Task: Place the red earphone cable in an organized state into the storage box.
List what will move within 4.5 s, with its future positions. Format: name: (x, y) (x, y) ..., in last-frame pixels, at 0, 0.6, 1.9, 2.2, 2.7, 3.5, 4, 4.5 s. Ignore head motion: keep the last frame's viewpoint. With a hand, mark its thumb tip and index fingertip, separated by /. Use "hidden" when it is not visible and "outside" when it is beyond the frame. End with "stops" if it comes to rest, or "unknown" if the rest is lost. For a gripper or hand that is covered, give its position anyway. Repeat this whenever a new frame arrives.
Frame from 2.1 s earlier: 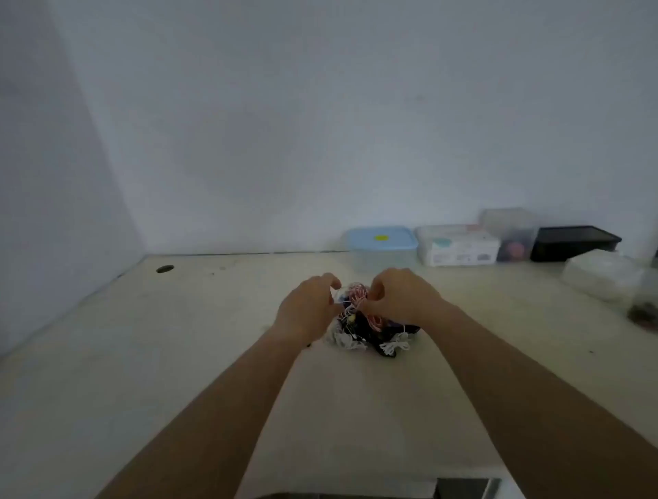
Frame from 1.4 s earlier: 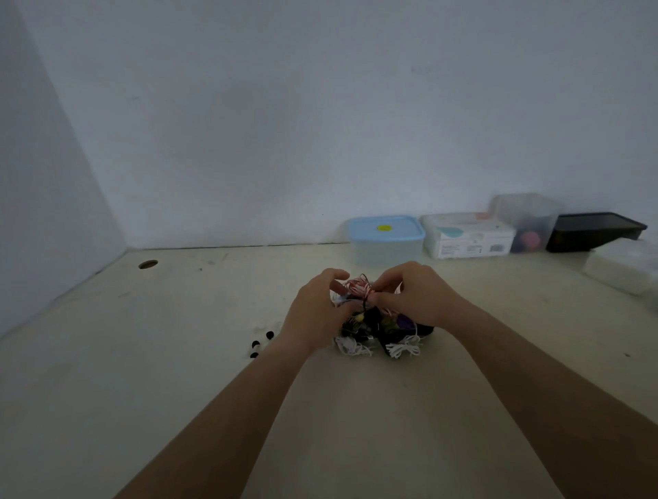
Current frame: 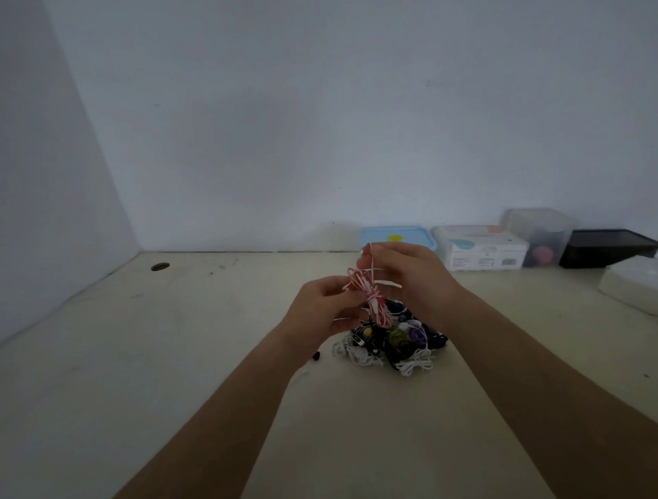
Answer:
red and white earphones: (370, 294) (383, 348) (344, 371) (331, 372) (331, 374) (334, 376) (336, 381) (338, 381)
white silicone ear tip: hidden hidden hidden hidden (290, 325) (301, 321) (308, 324) (302, 322)
left hand: (366, 295)/(369, 289) (369, 359)/(367, 343) (276, 360)/(269, 351) (268, 370)/(265, 365) (289, 327)/(291, 320) (304, 326)/(300, 311) (304, 329)/(304, 322) (299, 325)/(301, 322)
right hand: (371, 251)/(361, 253) (351, 305)/(349, 318) (310, 316)/(293, 315) (290, 323)/(275, 322) (304, 323)/(298, 318) (322, 317)/(313, 306) (312, 325)/(308, 326) (319, 322)/(315, 324)

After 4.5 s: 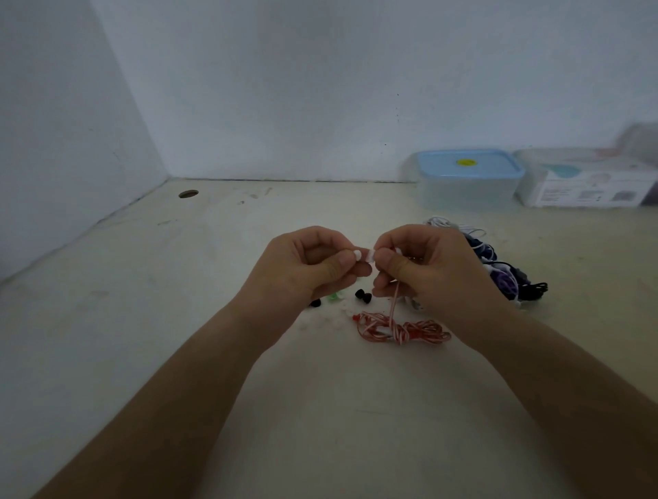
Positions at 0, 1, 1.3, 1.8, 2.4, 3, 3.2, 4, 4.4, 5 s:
white silicone ear tip: (358, 254) (350, 265) (352, 259) (360, 258) (364, 255) (366, 265) (365, 265) (364, 257) stops
left hand: (354, 257)/(356, 255) (350, 270)/(352, 254) (354, 271)/(352, 243) (362, 271)/(359, 240) (364, 263)/(357, 243) (370, 271)/(361, 252) (369, 270)/(359, 253) (362, 263)/(359, 245) stops

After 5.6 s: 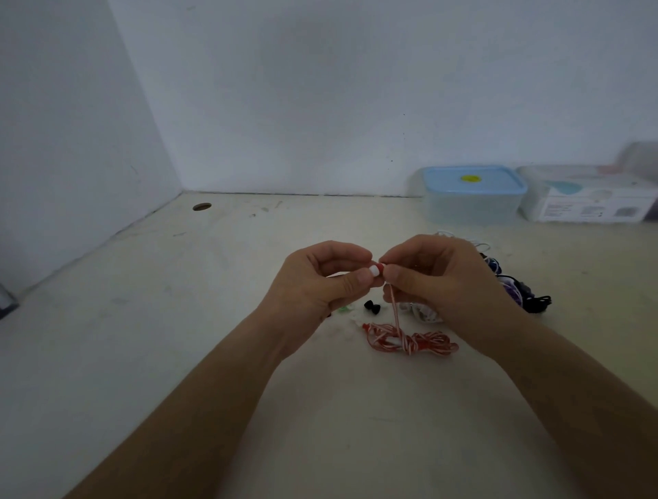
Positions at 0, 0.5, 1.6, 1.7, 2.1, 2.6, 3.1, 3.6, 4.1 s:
red and white earphones: (409, 341) (410, 340) (409, 340) (409, 341) (409, 342) (413, 345) (405, 343) (413, 337) (424, 322)
white silicone ear tip: (374, 271) (376, 272) (381, 269) (381, 270) (393, 265) (416, 282) hidden hidden hidden
left hand: (374, 276)/(370, 260) (375, 277)/(373, 260) (375, 274)/(383, 263) (377, 277)/(381, 265) (366, 273)/(370, 268) (378, 333)/(388, 320) (377, 310)/(381, 297) (390, 292)/(389, 274) (386, 286)/(394, 283)
right hand: (384, 272)/(381, 266) (387, 274)/(381, 267) (392, 270)/(384, 261) (388, 272)/(384, 264) (392, 268)/(374, 263) (416, 285)/(406, 287) (403, 314)/(386, 301) (395, 273)/(391, 283) (409, 262)/(399, 275)

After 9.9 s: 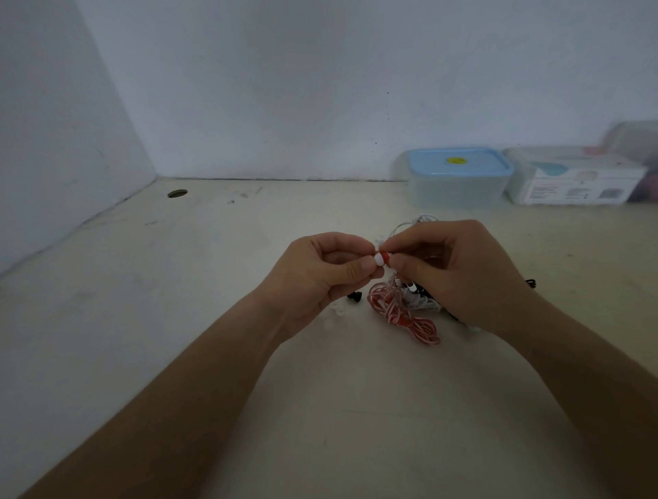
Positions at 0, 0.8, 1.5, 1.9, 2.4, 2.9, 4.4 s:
red and white earphones: (403, 314) (403, 315) (402, 313) (390, 305) (405, 269) (399, 234) (409, 205)
left hand: (376, 267)/(376, 252) (376, 265)/(378, 252) (380, 259)/(390, 240) (389, 258)/(397, 249) (383, 231)/(386, 243) (391, 195)/(420, 214) (420, 194)/(411, 202)
right hand: (388, 258)/(379, 252) (390, 256)/(382, 250) (400, 246)/(396, 250) (370, 313)/(394, 299) (411, 252)/(408, 253) (412, 206)/(409, 201) (414, 167)/(433, 152)

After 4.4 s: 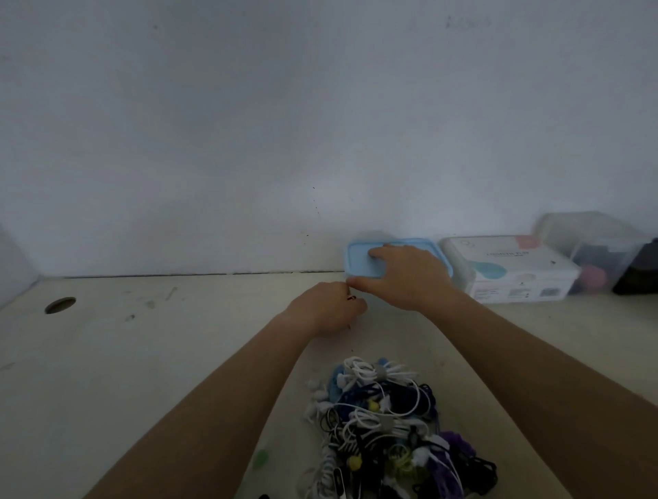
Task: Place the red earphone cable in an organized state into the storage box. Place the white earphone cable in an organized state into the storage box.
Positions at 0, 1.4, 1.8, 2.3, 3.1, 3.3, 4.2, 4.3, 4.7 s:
red and white earphones: (351, 298) (379, 239) (371, 279) stops
light blue plastic lid: (397, 258) (481, 238) (467, 248) stops
white earphones: (372, 371) (372, 371) (372, 371) (372, 371) (371, 375) (397, 310) (469, 247) (454, 285) (386, 413)
left hand: (358, 300)/(349, 312) (401, 223)/(385, 251) (393, 224)/(371, 234) (356, 374)/(364, 339) (352, 415)/(349, 401) (353, 412)/(349, 399) (296, 395)/(310, 407) (268, 406)/(292, 411) (259, 456)/(279, 459)
right hand: (347, 276)/(369, 249) (445, 219)/(436, 199) (428, 232)/(414, 221) (381, 363)/(372, 345) (378, 375)/(380, 369) (393, 318)/(395, 312) (444, 240)/(447, 238) (437, 277)/(436, 278) (401, 414)/(408, 399)

